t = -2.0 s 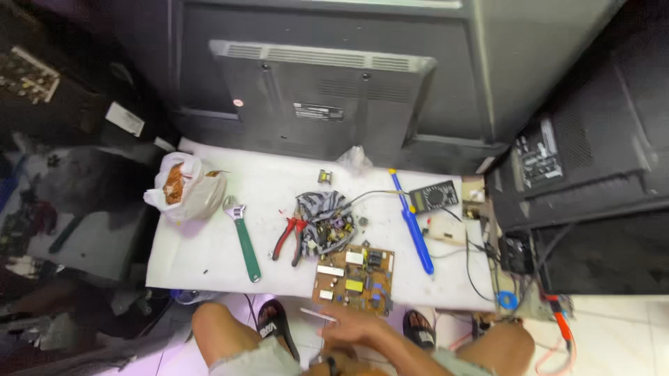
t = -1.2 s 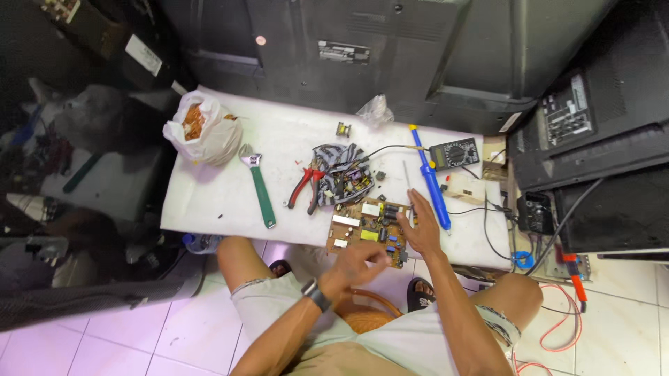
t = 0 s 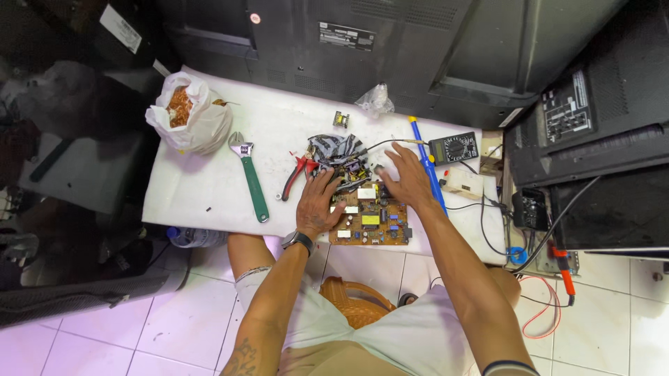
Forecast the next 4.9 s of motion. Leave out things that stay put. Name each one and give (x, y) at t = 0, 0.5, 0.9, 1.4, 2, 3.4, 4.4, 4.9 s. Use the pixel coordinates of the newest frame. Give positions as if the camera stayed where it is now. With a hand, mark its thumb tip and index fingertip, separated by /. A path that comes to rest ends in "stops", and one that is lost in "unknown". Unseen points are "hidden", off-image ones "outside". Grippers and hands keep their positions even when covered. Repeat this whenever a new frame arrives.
black multimeter: (454, 148) (454, 148) (465, 149) (466, 161) (467, 155) (276, 147) stops
gray cable with connector: (387, 142) (375, 131) (517, 81) (520, 159) hidden hidden hidden hidden
cream box with black wires: (464, 185) (464, 185) (464, 185) (464, 185) hidden (475, 169) (488, 151) (488, 151)
left hand: (346, 201)/(340, 177) (343, 197)/(318, 168) (344, 197)/(322, 168) (345, 198)/(326, 168) (344, 198)/(326, 169) (292, 160)/(253, 145) (292, 167)/(264, 149) (289, 161)/(261, 148)
right hand: (379, 172)/(384, 153) (379, 135)/(382, 131) (503, 98)/(491, 100) (517, 176)/(514, 180) (447, 166)/(476, 154) (462, 178)/(485, 160) (417, 204)/(445, 195) (406, 206)/(428, 194)

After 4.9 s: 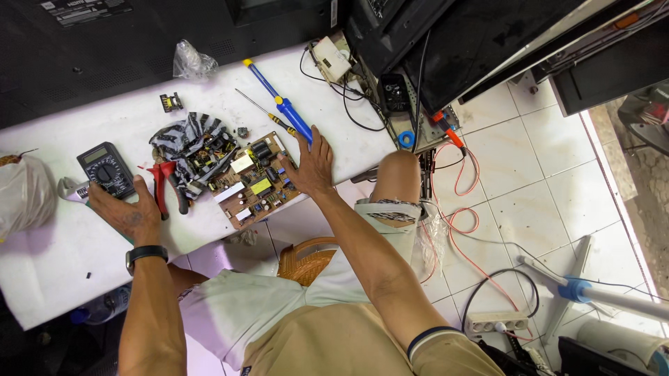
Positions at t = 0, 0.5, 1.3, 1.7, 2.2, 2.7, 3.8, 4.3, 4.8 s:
red-handled cutting pliers: (164, 176) (164, 176) (164, 177) (160, 176) (93, 170) (65, 185) (65, 185) (65, 185) (74, 177)
blue desoldering pump: (284, 107) (273, 107) (299, 96) (299, 94) (300, 95) stops
left hand: (136, 179)/(92, 184) (194, 189)/(163, 180) (201, 188)/(165, 187) (185, 185)/(169, 191) (116, 178)/(126, 187) (148, 180)/(114, 173) (180, 199)/(174, 197) (186, 167)/(168, 154) (102, 195)/(96, 183)
right hand: (282, 155)/(298, 131) (278, 157)/(292, 135) (316, 127)/(316, 114) (310, 132)/(313, 120) (310, 133)/(313, 124) (310, 133)/(313, 125) (241, 189)/(238, 159) (231, 187)/(231, 160) (233, 185)/(233, 159)

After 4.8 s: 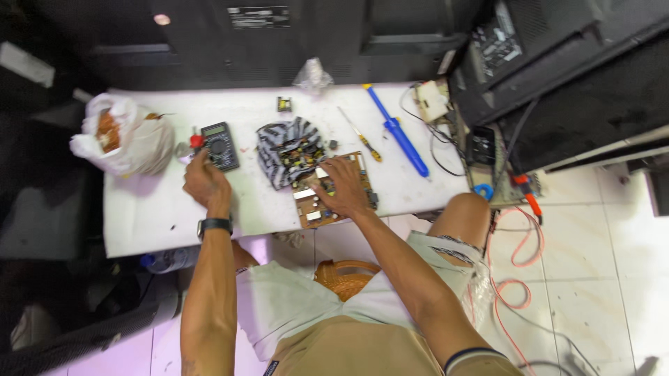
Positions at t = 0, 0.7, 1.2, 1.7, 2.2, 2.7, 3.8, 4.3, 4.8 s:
red-handled cutting pliers: (197, 143) (372, 173) (404, 174) (454, 163) (583, 182) (637, 145) (629, 169) (651, 222) (603, 259)
left hand: (207, 164)/(208, 153) (369, 205)/(363, 187) (370, 199)/(361, 174) (431, 175)/(425, 172) (539, 200)/(536, 189) (592, 173)/(580, 167) (587, 194)/(578, 182) (591, 242)/(586, 227) (550, 275)/(545, 244)
right hand: (314, 187)/(321, 165) (368, 173)/(354, 166) (384, 172)/(386, 176) (424, 199)/(433, 179) (498, 239)/(493, 242) (461, 188)/(459, 193) (453, 246)/(453, 243) (480, 257)/(478, 253) (629, 260)/(595, 226)

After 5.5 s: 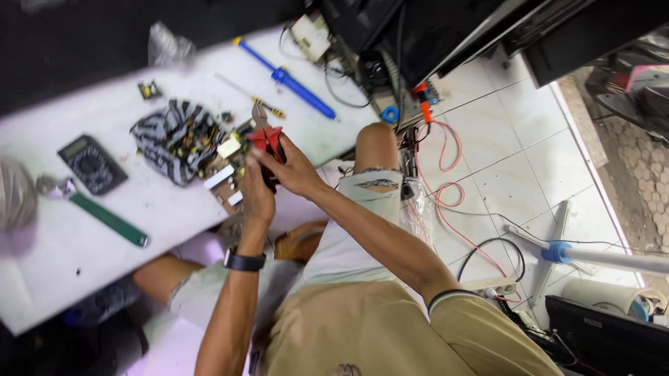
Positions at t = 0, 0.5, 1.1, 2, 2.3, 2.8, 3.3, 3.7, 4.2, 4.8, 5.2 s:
red-handled cutting pliers: (266, 140) (255, 145) (272, 138) (297, 128) (319, 106) (342, 86) (314, 112) (275, 114) (283, 114) stops
striped pouch of electronic parts: (176, 140) (176, 140) (176, 140) (176, 140) (176, 140) (176, 140) (176, 140) (176, 140) (178, 129) (179, 128) (173, 125)
left hand: (251, 151)/(258, 135) (250, 155)/(255, 160) (274, 142)/(269, 148) (294, 116)/(304, 122) (314, 104)/(327, 109) (337, 82)/(347, 90) (300, 118)/(316, 118) (229, 163)/(220, 145) (187, 160)/(172, 139) (185, 161)/(156, 149) (196, 156)/(161, 136)
right hand: (246, 148)/(253, 142) (255, 160)/(255, 152) (269, 157)/(272, 147) (332, 141)/(318, 135) (408, 160)/(403, 166) (411, 160)/(412, 163) (325, 126)/(322, 117) (267, 126)/(279, 135) (292, 121)/(285, 102) stops

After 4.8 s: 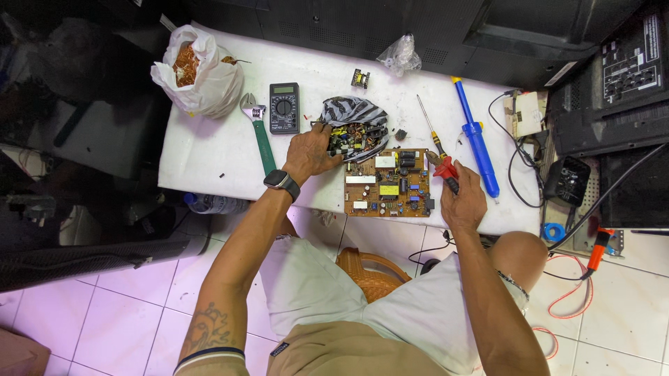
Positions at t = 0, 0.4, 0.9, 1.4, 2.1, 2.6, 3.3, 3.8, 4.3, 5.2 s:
red-handled cutting pliers: (445, 169) (446, 169) (455, 170) (453, 169) (453, 167) (453, 168) (452, 166) (453, 167) (456, 167) (410, 194)
small black and copper coil: (400, 135) (400, 135) (400, 135) (400, 135) (400, 135) (400, 135) (400, 135) (402, 135) (408, 138) (380, 176)
left hand: (342, 158)/(329, 134) (355, 161)/(344, 131) (370, 221)/(376, 175) (372, 220)/(376, 170) (407, 187)/(401, 177) (408, 181)/(400, 174) (393, 167)/(394, 167) (405, 146)/(407, 130) (406, 140)/(416, 130) (372, 174)/(384, 168)
right hand: (447, 179)/(455, 165) (446, 177)/(457, 163) (451, 178)/(471, 162) (449, 177)/(469, 159) (449, 179)/(468, 159) (450, 178)/(469, 159) (449, 178)/(469, 159) (450, 180)/(469, 159) (453, 178)/(472, 159) (413, 211)/(421, 176)

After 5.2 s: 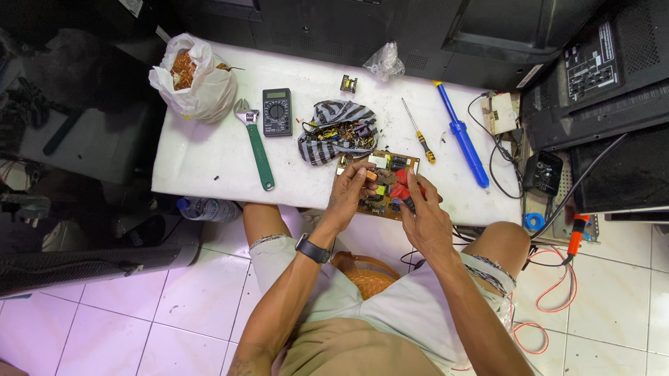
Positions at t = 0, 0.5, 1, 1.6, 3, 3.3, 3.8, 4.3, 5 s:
red-handled cutting pliers: (399, 188) (399, 195) (400, 196) (393, 198) (399, 212) (403, 208) (412, 203) (413, 210) (426, 212)
small black and copper coil: (370, 174) (370, 179) (372, 179) (373, 180) (378, 192) (375, 187) (378, 195) (376, 184) (383, 191)
left hand: (363, 171)/(374, 166) (366, 177)/(376, 166) (367, 175)/(376, 167) (367, 176)/(375, 169) (368, 177)/(386, 198) (373, 179)/(374, 204) (390, 204)/(380, 202) (383, 191)/(378, 170) (387, 198)/(385, 176)
right hand: (403, 204)/(409, 170) (401, 211)/(407, 178) (401, 211)/(408, 179) (393, 212)/(403, 181) (384, 219)/(395, 232) (392, 218)/(397, 216) (401, 213)/(408, 194) (405, 217)/(412, 186) (389, 207)/(405, 196)

